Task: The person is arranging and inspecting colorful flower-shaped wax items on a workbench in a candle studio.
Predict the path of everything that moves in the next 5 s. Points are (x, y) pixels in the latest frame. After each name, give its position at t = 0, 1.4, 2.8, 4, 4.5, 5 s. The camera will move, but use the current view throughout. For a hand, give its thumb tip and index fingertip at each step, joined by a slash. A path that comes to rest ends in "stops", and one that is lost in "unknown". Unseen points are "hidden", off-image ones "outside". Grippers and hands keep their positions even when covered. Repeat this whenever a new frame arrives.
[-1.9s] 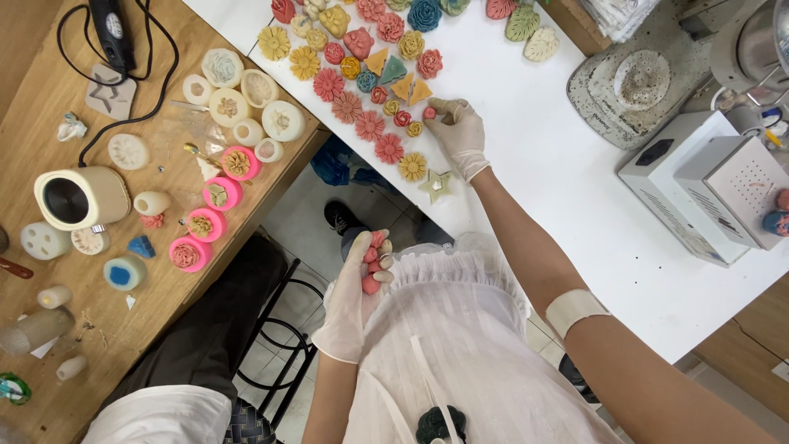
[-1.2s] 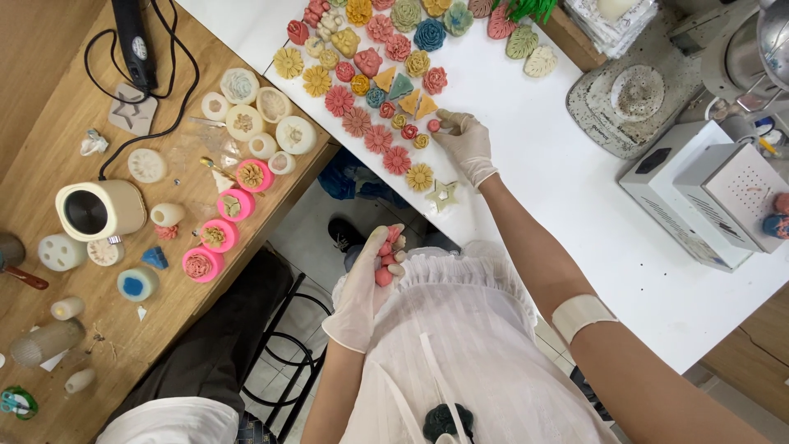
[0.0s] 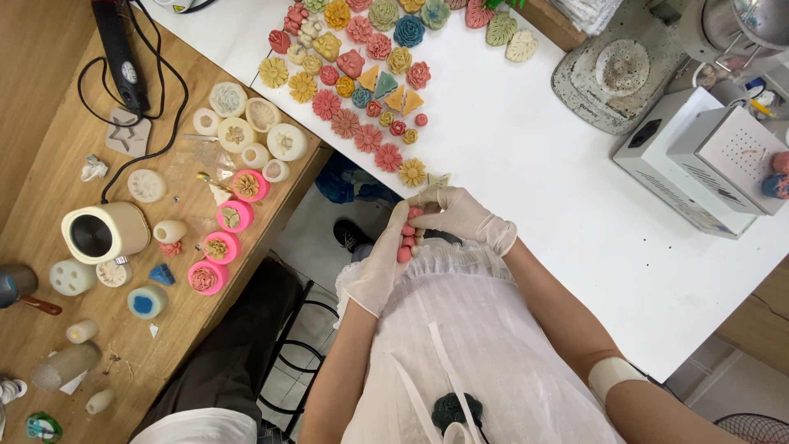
small pink wax bud: (414, 213) (438, 109) (420, 108) stops
small pink wax bud: hidden hidden hidden (419, 215) (436, 139) (425, 132)
small pink wax bud: (403, 254) (385, 272) (381, 258) (404, 251) (390, 260) (384, 263)
left hand: (404, 207)/(420, 219) (382, 230)/(398, 240) (377, 220)/(394, 222) (406, 211)/(417, 225) (388, 221)/(408, 222) (380, 224)/(400, 224)
right hand: (416, 220)/(410, 204) (433, 117)/(432, 97) (427, 117)/(423, 90) (422, 224)/(417, 205) (432, 146)/(438, 132) (420, 136)/(426, 125)

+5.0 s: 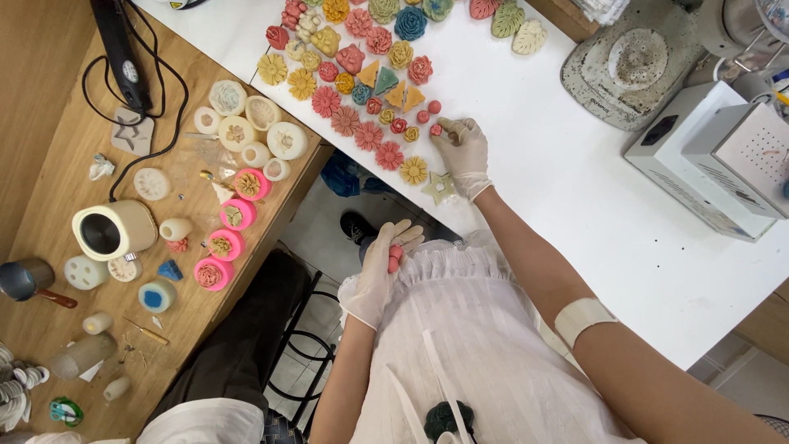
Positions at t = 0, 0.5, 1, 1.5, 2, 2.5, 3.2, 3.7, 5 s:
small pink wax bud: (396, 252) (396, 251) (395, 250) (394, 250) (391, 250) (392, 249) (392, 250) (397, 239) (461, 124)
right hand: (431, 134)/(438, 122) (430, 135)/(437, 120) (431, 136)/(437, 120) (443, 120)/(440, 103) (422, 120)/(425, 118) (451, 111)/(448, 102) (449, 113)/(445, 99) (450, 145)/(444, 136) (457, 130)/(461, 113)

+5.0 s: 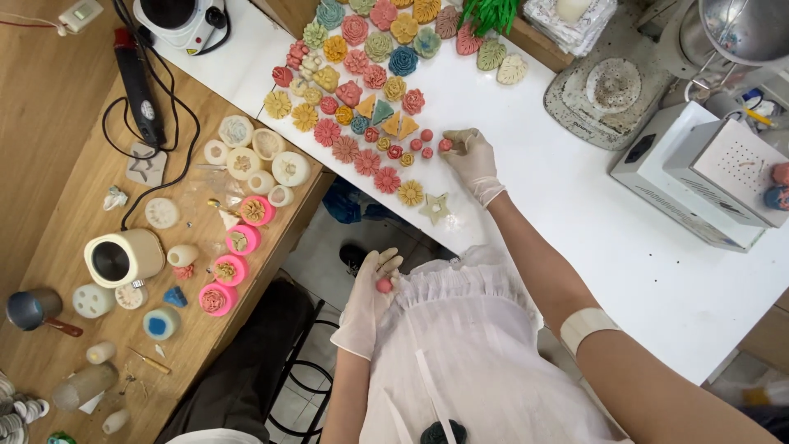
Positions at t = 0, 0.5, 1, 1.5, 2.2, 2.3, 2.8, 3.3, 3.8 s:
small pink wax bud: (385, 285) (380, 268) (384, 265) (412, 234) (442, 175) (440, 167) (439, 157) stops
left hand: (373, 252)/(394, 254) (371, 253)/(390, 254) (370, 248)/(394, 246) (388, 218)/(419, 217) (378, 223)/(404, 224) (375, 226)/(402, 227) (375, 226)/(399, 226) (373, 231)/(397, 231) (371, 236)/(395, 234)
right hand: (442, 152)/(445, 136) (438, 150)/(440, 134) (444, 155)/(451, 124) (409, 252)/(404, 223) (437, 181)/(444, 167) (436, 171)/(445, 160) (435, 163)/(445, 150) stops

